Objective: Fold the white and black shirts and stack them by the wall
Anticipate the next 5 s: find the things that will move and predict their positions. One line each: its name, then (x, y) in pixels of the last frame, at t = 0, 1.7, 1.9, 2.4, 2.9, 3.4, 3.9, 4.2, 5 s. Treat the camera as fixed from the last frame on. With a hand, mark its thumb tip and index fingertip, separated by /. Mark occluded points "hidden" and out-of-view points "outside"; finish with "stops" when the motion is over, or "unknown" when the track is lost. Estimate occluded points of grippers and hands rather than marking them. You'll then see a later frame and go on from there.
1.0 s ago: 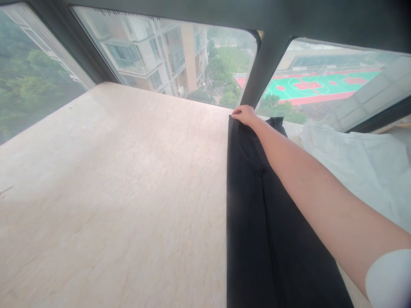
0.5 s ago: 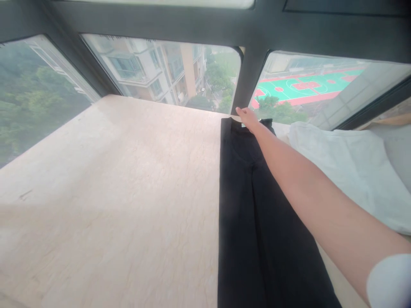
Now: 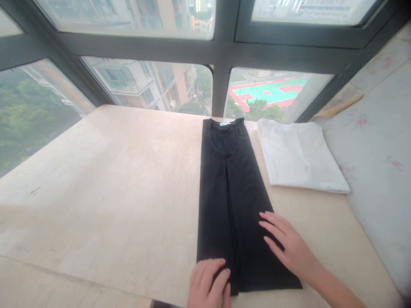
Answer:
black shirt: (234, 201) (242, 240) (237, 211) (227, 181) (225, 186) (225, 186) (225, 186) (229, 214) (226, 223)
right hand: (268, 240)/(257, 222) outside (298, 199)/(282, 196) (249, 144)/(245, 139) (239, 159)/(238, 150) (244, 192)/(240, 180) (311, 250)/(298, 239) (313, 281)/(296, 266) (291, 280)/(282, 269)

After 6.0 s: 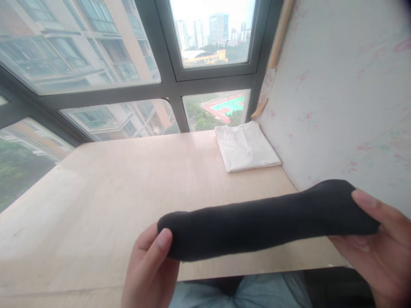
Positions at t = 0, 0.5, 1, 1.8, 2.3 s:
black shirt: (263, 222) (257, 97) (246, 146) stops
left hand: (170, 227)/(180, 228) (217, 80)/(216, 91) (231, 171)/(231, 177) (230, 177)/(232, 180) (226, 185)/(227, 189)
right hand: (344, 195)/(336, 199) (331, 58)/(326, 68) (275, 160)/(278, 162) (246, 179)/(243, 177) (229, 193)/(227, 191)

